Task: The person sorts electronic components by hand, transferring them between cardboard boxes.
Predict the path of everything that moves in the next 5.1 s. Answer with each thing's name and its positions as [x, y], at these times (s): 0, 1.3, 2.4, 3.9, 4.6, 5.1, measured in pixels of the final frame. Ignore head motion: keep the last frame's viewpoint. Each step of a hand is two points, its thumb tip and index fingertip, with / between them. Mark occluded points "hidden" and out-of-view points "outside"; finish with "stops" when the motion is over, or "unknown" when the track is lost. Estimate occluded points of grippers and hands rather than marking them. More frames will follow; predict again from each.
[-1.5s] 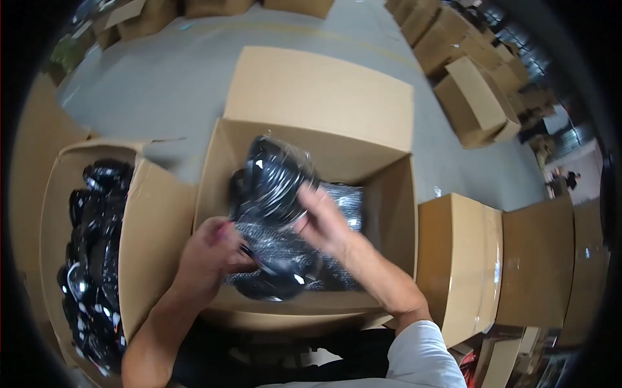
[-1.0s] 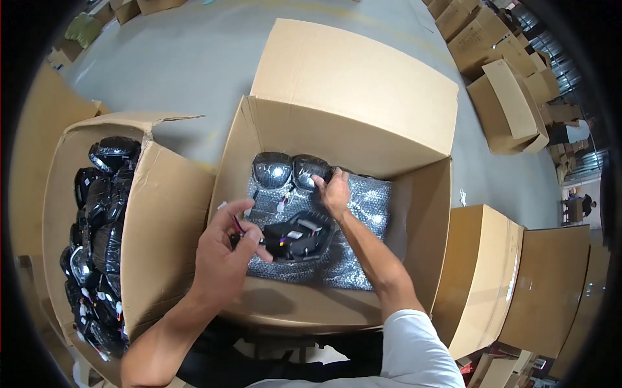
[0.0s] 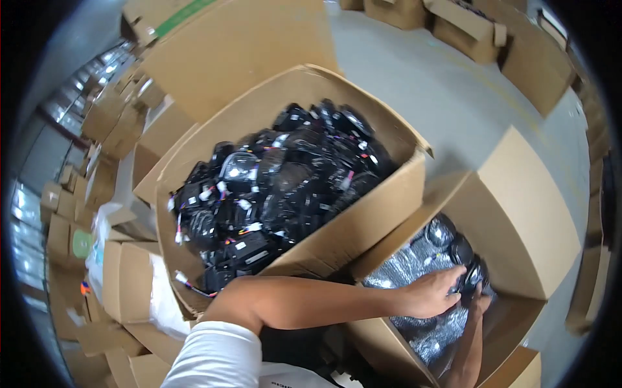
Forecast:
black plastic-wrapped component with wires: hidden hidden [465, 269] [490, 295] stops
black plastic-wrapped component with wires: hidden hidden [376, 305] [420, 294] [444, 305] [447, 305]
black plastic-wrapped component with wires: hidden hidden hidden [378, 288] [399, 296] [396, 298]
open cardboard box lined with bubble wrap: [457, 276] [457, 276] [457, 276] [457, 276] [456, 289] [450, 288]
left hand: [457, 297]/[461, 270] [240, 186]/[238, 179] [463, 197]/[449, 204] [450, 240]/[449, 241] [468, 236]/[470, 240] [438, 198]/[465, 218]
right hand: [478, 282]/[477, 285] [440, 336]/[451, 327] [486, 343]/[517, 360] [520, 266]/[541, 266] [543, 310]/[534, 309] [445, 323]/[459, 297]

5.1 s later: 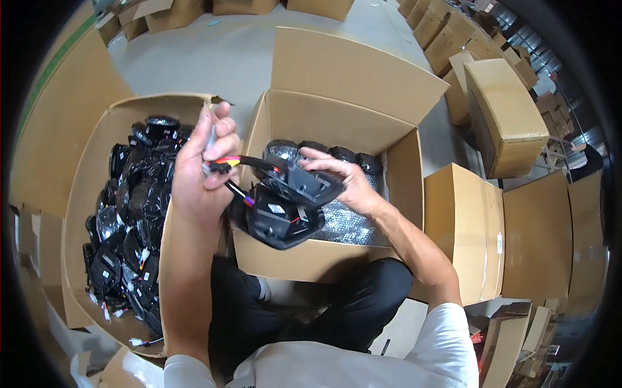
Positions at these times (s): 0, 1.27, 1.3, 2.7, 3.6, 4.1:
black plastic-wrapped component with wires: [303, 182] [274, 192] stops
black plastic-wrapped component with wires: [277, 217] hidden hidden [310, 187] stops
left hand: [199, 112]/[224, 107] [280, 160]/[280, 154] [306, 182]/[302, 171] [323, 220]/[324, 200] [176, 187]/[178, 177] [134, 196]/[135, 193]
right hand: [315, 195]/[306, 169] [294, 163]/[271, 197] [296, 163]/[270, 201] [343, 223]/[344, 213] [363, 223]/[364, 222] [362, 224]/[363, 221]

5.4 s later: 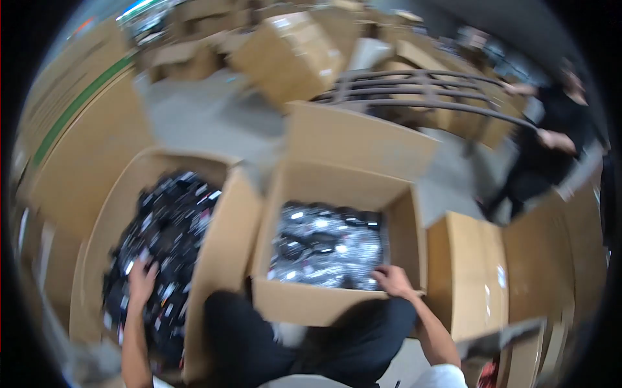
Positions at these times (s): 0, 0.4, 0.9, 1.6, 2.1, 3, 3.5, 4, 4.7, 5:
black plastic-wrapped component with wires: hidden hidden hidden hidden [171, 200] [355, 295] [355, 254] [342, 251] [346, 247] [347, 245]
black plastic-wrapped component with wires: hidden hidden hidden hidden [182, 233] [301, 308] [290, 251] [293, 257] [302, 229] [328, 233]
left hand: [154, 267]/[149, 261] [164, 257]/[152, 239] [164, 246]/[163, 223] [131, 239]/[132, 224] [144, 191]/[148, 170] [319, 291]/[333, 288] [288, 223]/[288, 221] [291, 226]/[290, 223] [289, 202]/[288, 198] [295, 204]/[286, 199]
right hand: [375, 273]/[376, 272] [382, 272]/[382, 271] [384, 273]/[384, 272] [379, 275]/[381, 272] [364, 247]/[363, 245] [363, 303]/[338, 279] [357, 238]/[357, 242] [350, 238]/[347, 241] [330, 225]/[332, 208] [325, 243]/[331, 223]

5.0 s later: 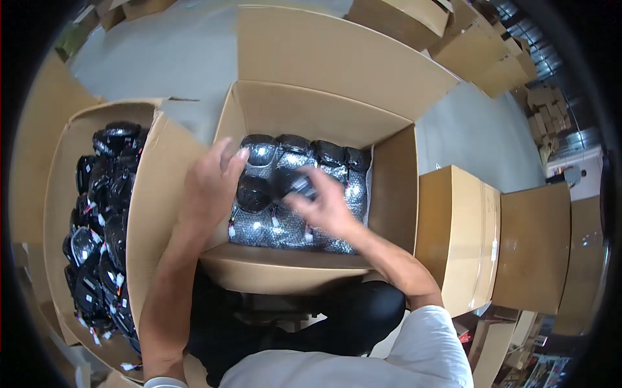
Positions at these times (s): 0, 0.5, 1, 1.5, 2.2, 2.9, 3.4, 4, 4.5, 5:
black plastic-wrapped component with wires: [294, 186] [372, 189] [365, 190] [355, 191] stops
black plastic-wrapped component with wires: hidden hidden hidden hidden [93, 317] [278, 96] [282, 225] [285, 229] [250, 227] [247, 229]
black plastic-wrapped component with wires: hidden hidden hidden hidden hidden [264, 230] [240, 210] [239, 183] [238, 160] [291, 196]
left hand: [241, 155]/[230, 145] [263, 160]/[251, 148] [275, 166]/[261, 162] [112, 319]/[91, 302] [78, 309]/[76, 306] [243, 185]/[250, 155] [235, 175]/[228, 161] [242, 207]/[244, 201] [230, 179]/[224, 162] [234, 181]/[219, 162]
right hand: [290, 201]/[299, 172] [376, 187]/[380, 190] [360, 201]/[365, 185] [355, 211]/[361, 211] [344, 219]/[343, 208] [342, 87]/[344, 93] [286, 218]/[294, 216] [289, 224]/[291, 213] [261, 237]/[268, 230] [294, 200]/[292, 183]

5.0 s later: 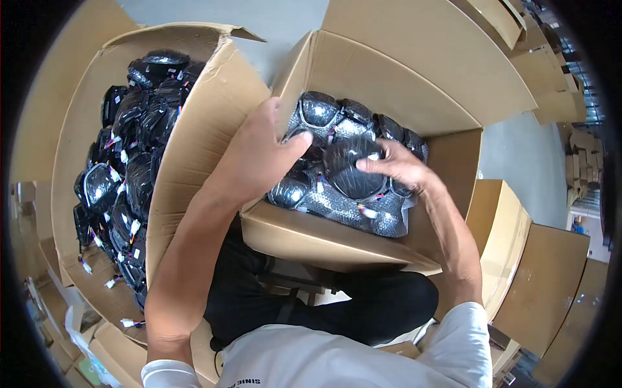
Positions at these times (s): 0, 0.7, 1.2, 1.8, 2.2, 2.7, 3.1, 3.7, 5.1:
black plastic-wrapped component with wires: [354, 167] [338, 189] [330, 201] [330, 201] [330, 201] [330, 201] [330, 201] hidden hidden
black plastic-wrapped component with wires: hidden [71, 237] [62, 220] [52, 199] [526, 83] [364, 211] [370, 209] [370, 209] hidden
black plastic-wrapped component with wires: hidden hidden hidden [61, 244] [262, 153] [367, 136] [396, 158] [394, 219] [370, 258]
left hand: [308, 138]/[288, 112] [325, 134]/[307, 104] [87, 212]/[75, 212] [58, 224]/[59, 215] [299, 157]/[300, 67] [350, 119]/[350, 98] [377, 132]/[376, 118] [375, 147]/[355, 118] [370, 141]/[356, 110]
right hand: [359, 172]/[354, 153] [352, 199]/[353, 201] [393, 186]/[392, 189] [374, 196]/[373, 192] [565, 140]/[478, 7] [371, 207]/[368, 207] [398, 168]/[381, 142] [398, 222]/[413, 216] [354, 171]/[352, 156]

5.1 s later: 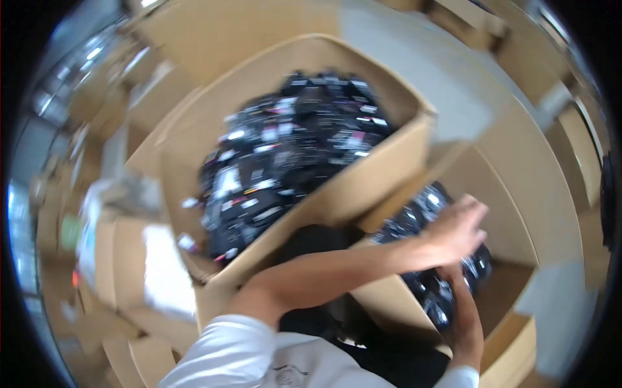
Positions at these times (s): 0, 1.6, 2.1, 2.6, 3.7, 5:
clear bubble wrap sheet: [167, 272] [101, 273] [267, 286] [458, 283] [423, 337] [502, 301]
left hand: [482, 232]/[482, 209] [86, 244]/[85, 243] [343, 372]/[355, 356] [306, 295]/[304, 264] [412, 363]/[426, 351] [473, 248]/[470, 245]
right hand: [436, 257]/[441, 245] [410, 297]/[416, 278] [340, 288]/[351, 267] [567, 293]/[564, 284] [465, 334]/[492, 286] [546, 339]/[552, 344]

